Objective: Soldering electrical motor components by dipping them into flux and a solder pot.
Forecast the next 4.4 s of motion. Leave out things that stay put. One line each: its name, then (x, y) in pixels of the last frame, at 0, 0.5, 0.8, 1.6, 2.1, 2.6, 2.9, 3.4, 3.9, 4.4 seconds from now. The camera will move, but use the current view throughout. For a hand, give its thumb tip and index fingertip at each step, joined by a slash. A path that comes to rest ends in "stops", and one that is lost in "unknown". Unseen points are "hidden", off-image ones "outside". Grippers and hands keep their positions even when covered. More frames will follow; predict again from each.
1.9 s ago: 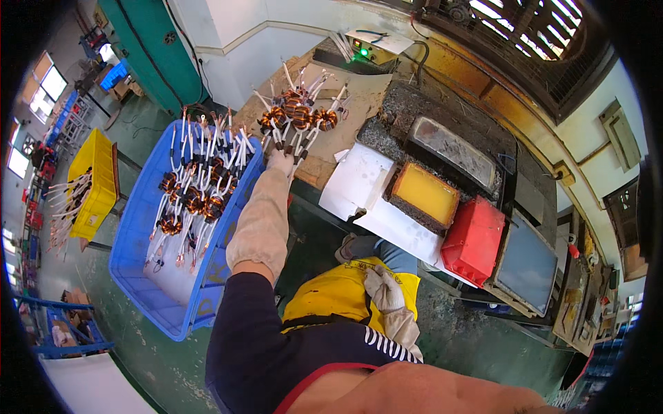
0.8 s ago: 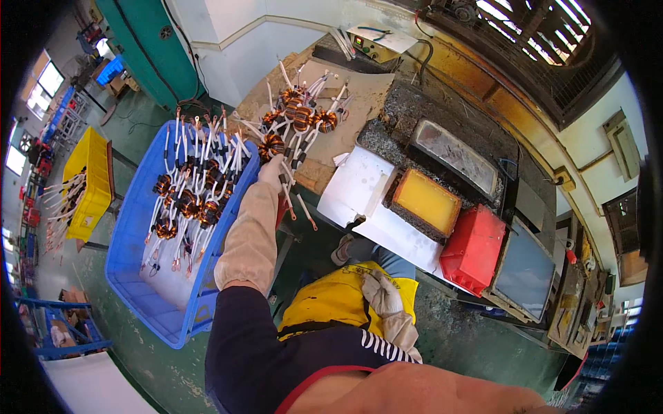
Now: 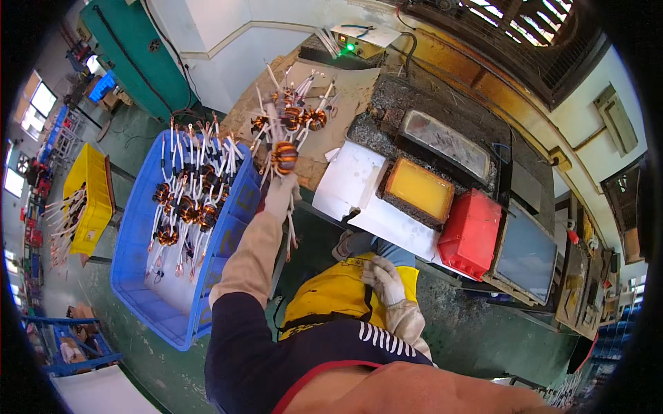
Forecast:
copper coil with white leads: (284, 157) (398, 269) (472, 254) (485, 238) stops
copper coil with white leads: (293, 119) (293, 119) (293, 119) (293, 119) (293, 119) (293, 119) (293, 119) (290, 115) (343, 94) (481, 194)
left hand: (291, 176)/(292, 184) (387, 277)/(391, 269) (406, 275)/(415, 263) (433, 232)/(437, 226) (419, 206)/(424, 204) (370, 180)/(372, 176) (310, 133)/(298, 128) (300, 123)/(280, 119) (349, 109)/(334, 90) (474, 208)/(475, 184)
right hand: (379, 267)/(375, 259) (411, 270)/(408, 256) (475, 264)/(481, 246) (487, 247)/(492, 230) (486, 241)/(490, 226) (487, 245)/(490, 226) (488, 247)/(491, 228) (487, 248)/(491, 230) (487, 247)/(501, 223) (484, 249)/(502, 230)

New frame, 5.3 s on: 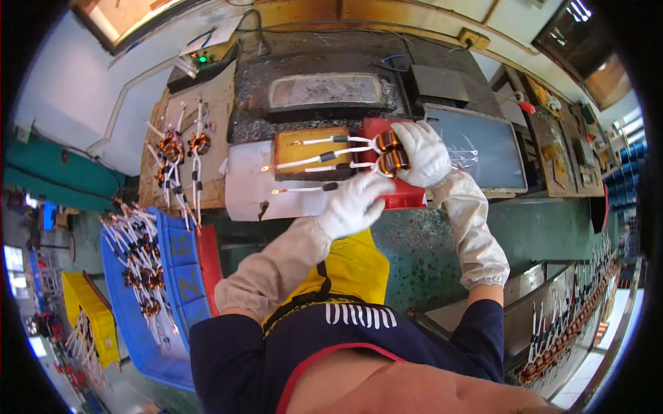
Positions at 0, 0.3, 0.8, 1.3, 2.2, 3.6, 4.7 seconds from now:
left hand: (379, 202)/(388, 184) (343, 186)/(350, 178) (350, 158)/(344, 139) (354, 185)/(339, 133) (236, 183)/(227, 162) (375, 150)/(367, 133) (372, 150)/(367, 134)

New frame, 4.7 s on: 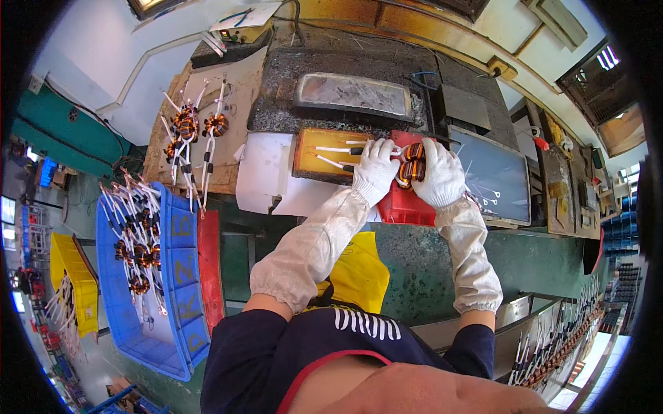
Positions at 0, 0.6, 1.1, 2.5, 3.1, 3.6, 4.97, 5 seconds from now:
copper coil with white leads: (411, 171) (408, 170) (416, 174) (405, 138) stops
copper coil with white leads: (414, 153) (412, 152) (419, 157) (413, 131) stops
left hand: (394, 162)/(392, 146) (393, 163)/(391, 147) (397, 161)/(396, 147) (402, 128)/(408, 118) stops
right hand: (418, 177)/(427, 141) (417, 174)/(424, 139) (421, 181)/(429, 141) (413, 140)/(426, 121) (410, 136)/(423, 125) stops

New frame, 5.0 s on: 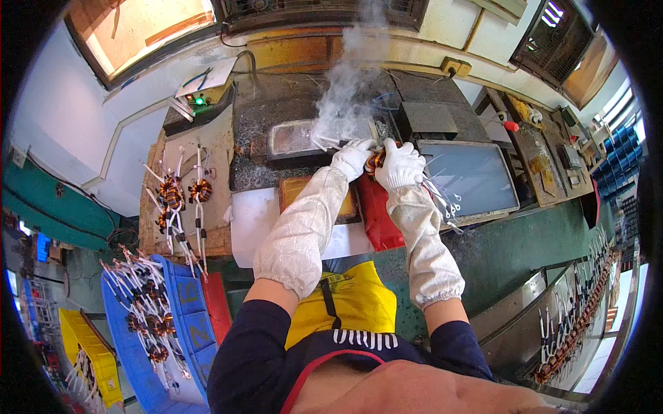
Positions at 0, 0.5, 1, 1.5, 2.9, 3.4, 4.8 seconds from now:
copper coil with white leads: (374, 164) (376, 168) (386, 186) (403, 208) stops
copper coil with white leads: (381, 156) (384, 160) (396, 179) (416, 201) (426, 204) (426, 205) (432, 202)
left hand: (372, 157)/(375, 150) (374, 159)/(378, 148) (382, 171)/(386, 161) (404, 187)/(411, 175) (412, 223)/(399, 194) stops
right hand: (379, 163)/(390, 150) (384, 170)/(393, 150) (392, 195)/(403, 163) (402, 217)/(427, 193) (399, 216)/(431, 198) (399, 217)/(432, 198) (427, 215)/(439, 195)

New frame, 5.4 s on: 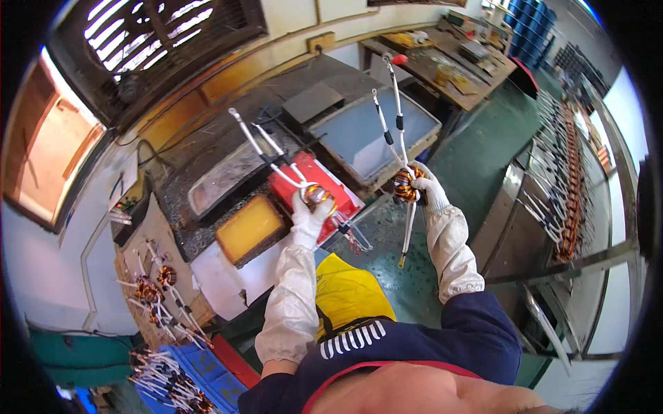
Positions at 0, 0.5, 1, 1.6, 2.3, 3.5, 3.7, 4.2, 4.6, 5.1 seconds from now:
copper coil with white leads: (317, 197) (316, 197) (314, 200) (307, 198) (308, 199) (304, 200) (306, 201) (317, 198) (319, 196) (325, 194)
copper coil with white leads: (408, 183) (435, 187) (439, 170) (518, 201) (538, 188) (567, 240) (568, 238) (569, 232) stops
left hand: (330, 201)/(314, 187) (328, 201)/(312, 187) (326, 200)/(309, 186) (315, 198)/(299, 184) (316, 198)/(300, 183) (310, 201)/(295, 186) (311, 202)/(298, 186) (331, 205)/(311, 188) stops
right hand: (416, 185)/(408, 166) (436, 189)/(439, 176) (433, 172)/(438, 159) (506, 200)/(507, 185) (524, 182)/(528, 170) (568, 234)/(573, 247) (569, 233)/(572, 249) (562, 231)/(568, 226) (455, 192)/(453, 164) (328, 205)/(336, 180)

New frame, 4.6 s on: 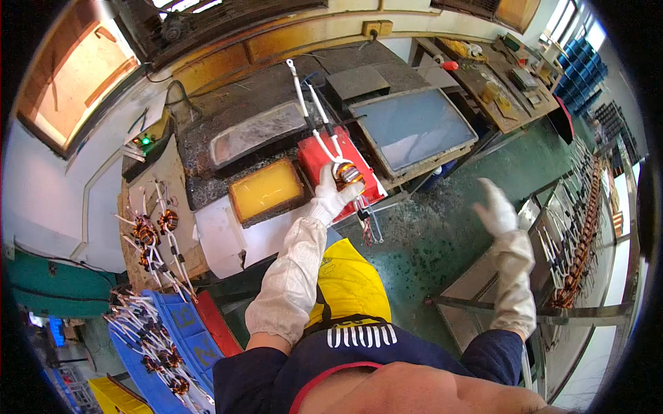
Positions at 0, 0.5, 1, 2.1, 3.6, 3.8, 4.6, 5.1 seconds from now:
copper coil with white leads: (347, 175) (354, 174) (440, 197) (560, 296) (566, 285) (564, 285) hidden hidden
left hand: (361, 186)/(342, 165) (356, 184)/(343, 162) (346, 178)/(348, 174) (337, 173)/(342, 170) (336, 173)/(341, 170) (336, 173)/(340, 170) (318, 228)/(318, 223) (191, 334)/(172, 333)
right hand: (479, 208)/(485, 180) (355, 186)/(369, 163) (446, 200)/(447, 183) (566, 294)/(568, 288) (561, 279)/(564, 283) (555, 283)/(563, 282) (386, 265)/(381, 255) (309, 261)/(301, 262)

